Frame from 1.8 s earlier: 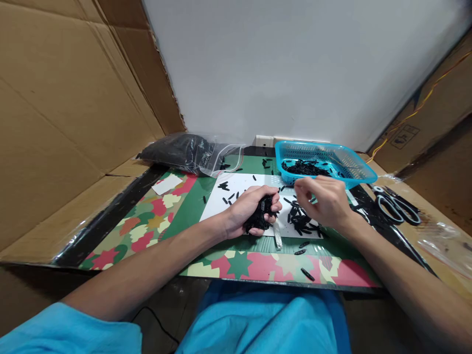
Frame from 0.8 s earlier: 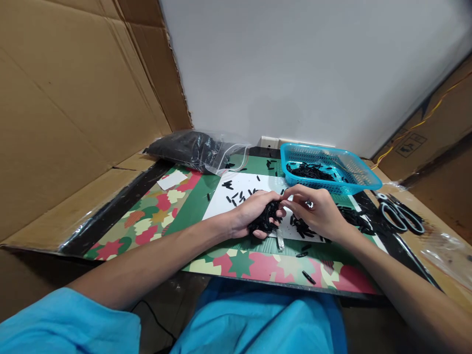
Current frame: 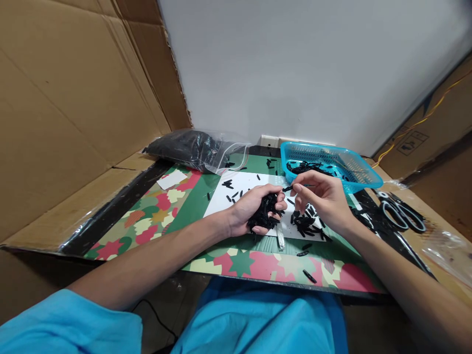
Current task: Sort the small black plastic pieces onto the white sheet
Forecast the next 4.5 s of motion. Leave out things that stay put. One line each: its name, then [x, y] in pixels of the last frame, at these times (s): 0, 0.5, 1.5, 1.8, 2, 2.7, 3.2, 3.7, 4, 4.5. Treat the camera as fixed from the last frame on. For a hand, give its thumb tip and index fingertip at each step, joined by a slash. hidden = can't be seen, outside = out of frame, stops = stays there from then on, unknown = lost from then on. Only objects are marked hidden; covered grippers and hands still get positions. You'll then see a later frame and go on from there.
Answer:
small black plastic piece: hidden hidden hidden hidden hidden hidden [266, 207] [285, 193] [285, 191] [286, 189]
right hand: [294, 187]/[294, 188] [292, 192]/[291, 190] [291, 190]/[288, 190] [289, 194]/[289, 194] [290, 195]/[290, 195] [324, 164]/[323, 163] [280, 215]/[271, 212] [293, 195]/[288, 197] [293, 194]/[289, 197] [293, 194]/[290, 193]

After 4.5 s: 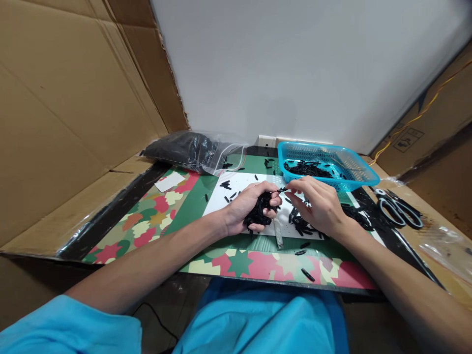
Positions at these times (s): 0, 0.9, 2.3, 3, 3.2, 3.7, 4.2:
right hand: [290, 194]/[287, 193] [291, 195]/[286, 196] [293, 196]/[295, 204] [293, 197]/[293, 201] stops

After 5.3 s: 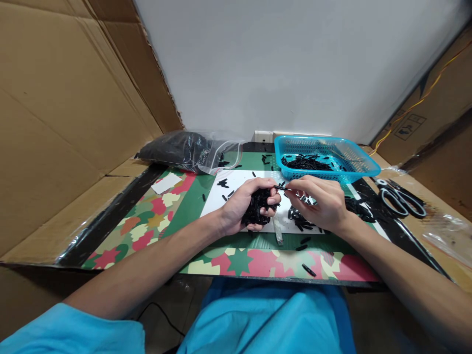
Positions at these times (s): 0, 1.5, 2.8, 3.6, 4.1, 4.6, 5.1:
small black plastic piece: [281, 187] [282, 189] [281, 188] [282, 191] [279, 196] stops
left hand: [279, 183]/[272, 196] [279, 182]/[272, 198] [280, 183]/[272, 196] [282, 185]/[273, 194] [285, 189]/[274, 196] [288, 193]/[274, 203] [281, 187]/[271, 195]
right hand: [290, 192]/[287, 194] [290, 194]/[288, 196] [289, 194]/[287, 196] [288, 197]/[286, 199] [285, 200]/[283, 204] [284, 202]/[292, 215] [287, 194]/[286, 204]

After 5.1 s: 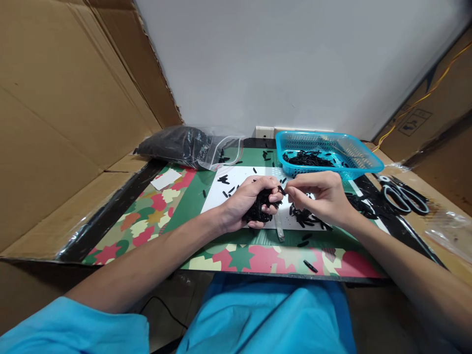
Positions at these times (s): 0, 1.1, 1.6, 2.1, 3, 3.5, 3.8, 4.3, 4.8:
handful of small black plastic pieces: [259, 207] [259, 210] [260, 217] [260, 223] [258, 208] stops
small black plastic piece: hidden hidden hidden [277, 196] [283, 179] stops
left hand: [283, 183]/[273, 191] [287, 190]/[277, 198] [296, 203]/[280, 206] [301, 212]/[283, 212] [283, 177]/[276, 194] [281, 180]/[277, 194] stops
right hand: [289, 190]/[287, 200] [282, 185]/[285, 190] [282, 187]/[278, 192] [280, 195]/[281, 199] [287, 180]/[287, 180] [288, 185]/[286, 178] [287, 184]/[286, 179] stops

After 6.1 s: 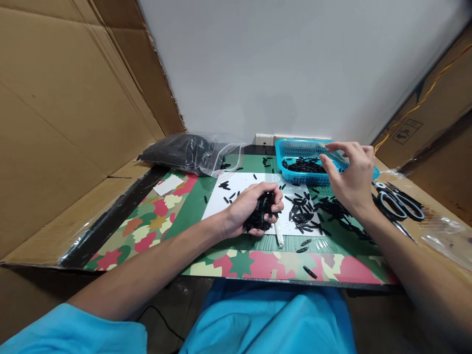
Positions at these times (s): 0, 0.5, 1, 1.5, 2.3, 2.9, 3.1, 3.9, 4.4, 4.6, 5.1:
handful of small black plastic pieces: [260, 212] [264, 222] [262, 213] [260, 212] [260, 213] [260, 211] [260, 211] [259, 212] [260, 213] [262, 215] [263, 223]
left hand: [281, 185]/[277, 201] [285, 182]/[281, 217] [281, 178]/[281, 200] [283, 184]/[279, 199] [282, 185]/[277, 200] [280, 185]/[277, 198] [280, 185]/[277, 199] [281, 186]/[276, 200] [279, 188]/[277, 201] [281, 183]/[280, 205] [285, 186]/[284, 218]
right hand: [323, 154]/[323, 151] [281, 196]/[276, 197] [291, 186]/[290, 185] [289, 191]/[288, 188] [286, 190]/[284, 192] [287, 191]/[286, 191] [287, 191]/[286, 191] [287, 192]/[288, 193] [313, 164]/[312, 163] [294, 182]/[291, 181] [281, 204]/[275, 207]

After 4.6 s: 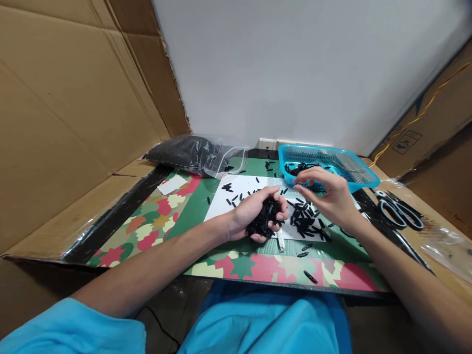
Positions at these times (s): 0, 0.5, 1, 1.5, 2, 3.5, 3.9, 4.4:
small black plastic piece: hidden [277, 206] [283, 197] [284, 194] [285, 193] [285, 193] [296, 185] hidden
left hand: [284, 186]/[283, 208] [288, 190]/[287, 221] [284, 195]/[280, 208] [284, 192]/[279, 205] [283, 192]/[278, 203] [283, 191]/[276, 205] [283, 189]/[279, 203] [287, 196]/[284, 209]
right hand: [297, 186]/[294, 185] [284, 207]/[278, 210] [294, 196]/[292, 201] [290, 197]/[288, 197] [290, 198]/[289, 197] [292, 198]/[289, 196] [300, 184]/[298, 183] [286, 207]/[283, 207]

